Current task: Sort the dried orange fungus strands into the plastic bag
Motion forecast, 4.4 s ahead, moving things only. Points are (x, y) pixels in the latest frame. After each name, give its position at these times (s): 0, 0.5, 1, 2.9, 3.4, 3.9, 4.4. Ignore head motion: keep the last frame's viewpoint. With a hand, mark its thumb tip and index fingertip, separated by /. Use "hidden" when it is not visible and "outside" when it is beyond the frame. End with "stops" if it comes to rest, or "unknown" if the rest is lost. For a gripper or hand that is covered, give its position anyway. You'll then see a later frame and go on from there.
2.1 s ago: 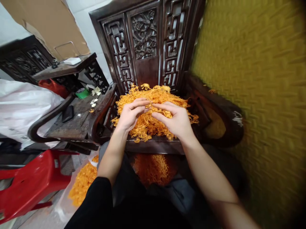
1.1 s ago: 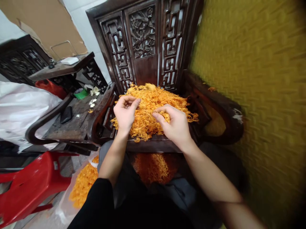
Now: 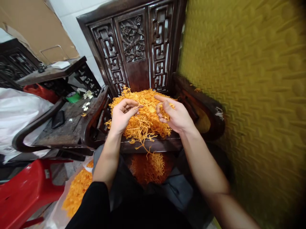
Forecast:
orange branching fungus strand: (142, 130) (139, 125) (123, 103) hidden hidden hidden hidden
handful of orange fungus bits: (167, 111) (165, 116) (163, 120) hidden (120, 164) hidden hidden
left hand: (140, 108)/(136, 105) (143, 110)/(142, 107) (125, 100)/(118, 103) (158, 181)/(161, 171) (131, 166)/(123, 153) (95, 192)/(98, 191) (73, 180)/(78, 177)
right hand: (161, 102)/(153, 98) (148, 113)/(148, 109) (151, 117)/(150, 118) unknown

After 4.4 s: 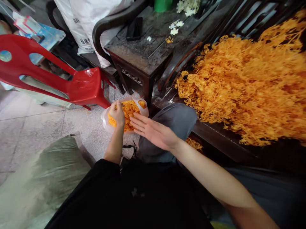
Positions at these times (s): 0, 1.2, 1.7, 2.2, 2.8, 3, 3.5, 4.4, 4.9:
bunch of orange fungus strands: hidden (262, 111) hidden hidden outside outside outside outside outside
left hand: (123, 102)/(126, 103) (138, 99)/(139, 89) (246, 84)/(287, 59) (231, 93)/(241, 83) outside unknown
right hand: (147, 118)/(133, 114) (263, 112)/(251, 111) unknown

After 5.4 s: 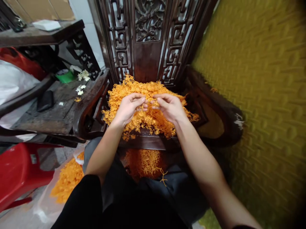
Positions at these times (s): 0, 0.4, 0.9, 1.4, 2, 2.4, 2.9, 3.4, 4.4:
bunch of orange fungus strands: (147, 105) (145, 106) (137, 105) (141, 114) (135, 103) (127, 100) (118, 91) (145, 111) (147, 119)
left hand: (146, 98)/(144, 98) (140, 97)/(137, 98) (138, 92)/(135, 93) (146, 97)/(141, 99) (125, 87)/(127, 88) (122, 85)/(123, 89) (112, 81)/(115, 87) (147, 110)/(143, 105) (145, 110)/(134, 119)
right hand: (158, 98)/(158, 96) (150, 99)/(154, 106) (141, 110)/(137, 104) (142, 111)/(140, 108) (151, 104)/(152, 108) (153, 95)/(152, 106) (150, 105)/(145, 103) (155, 100)/(157, 111) (171, 91)/(167, 88)

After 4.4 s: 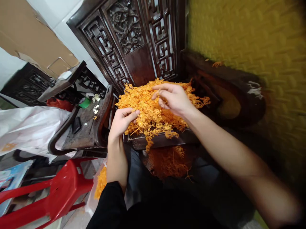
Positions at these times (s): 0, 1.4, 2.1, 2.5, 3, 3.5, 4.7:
bunch of orange fungus strands: (146, 118) (140, 122) (128, 108) (141, 118) (142, 114) (110, 104) (126, 110)
left hand: (140, 112)/(135, 121) (138, 112)/(134, 119) (124, 99)/(123, 107) (136, 102)/(132, 107) (137, 100)/(133, 107) (115, 100)/(110, 107) (122, 100)/(122, 106)
right hand: (160, 88)/(156, 86) (150, 118)/(155, 120) (160, 90)/(155, 89) (138, 119)/(134, 98) (147, 105)/(141, 106) (167, 89)/(166, 90) (149, 98)/(152, 108)

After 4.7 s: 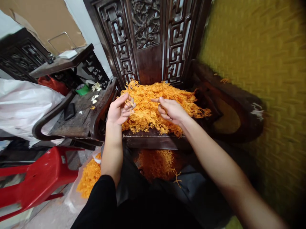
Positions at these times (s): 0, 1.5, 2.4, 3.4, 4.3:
bunch of orange fungus strands: (132, 105) (153, 122) (157, 117) (143, 121) (137, 126)
left hand: (130, 93)/(129, 100) (153, 103)/(147, 107) (144, 94)/(140, 101) (127, 84)/(124, 94) (125, 83)/(125, 95)
right hand: (157, 98)/(157, 108) (145, 115)/(150, 89) (170, 92)/(167, 86) (157, 104)/(153, 102) (149, 116)/(147, 118)

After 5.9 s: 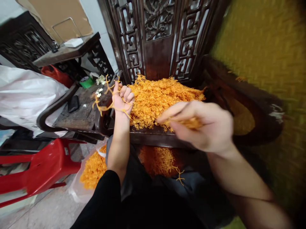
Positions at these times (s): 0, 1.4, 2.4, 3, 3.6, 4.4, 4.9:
bunch of orange fungus strands: (113, 99) (156, 111) (145, 117) (149, 112) (148, 120) (144, 119) (146, 129)
left hand: (109, 77)/(121, 90) (164, 100)/(158, 102) (146, 98)/(149, 91) (154, 92)/(153, 101) (156, 91)/(150, 105) (160, 96)/(150, 107) (165, 100)/(149, 109)
right hand: (171, 132)/(171, 133) (155, 113)/(158, 104) (190, 86)/(178, 78) (178, 96)/(179, 90) (163, 102)/(169, 79) (165, 102)/(168, 95) (183, 97)/(180, 94)

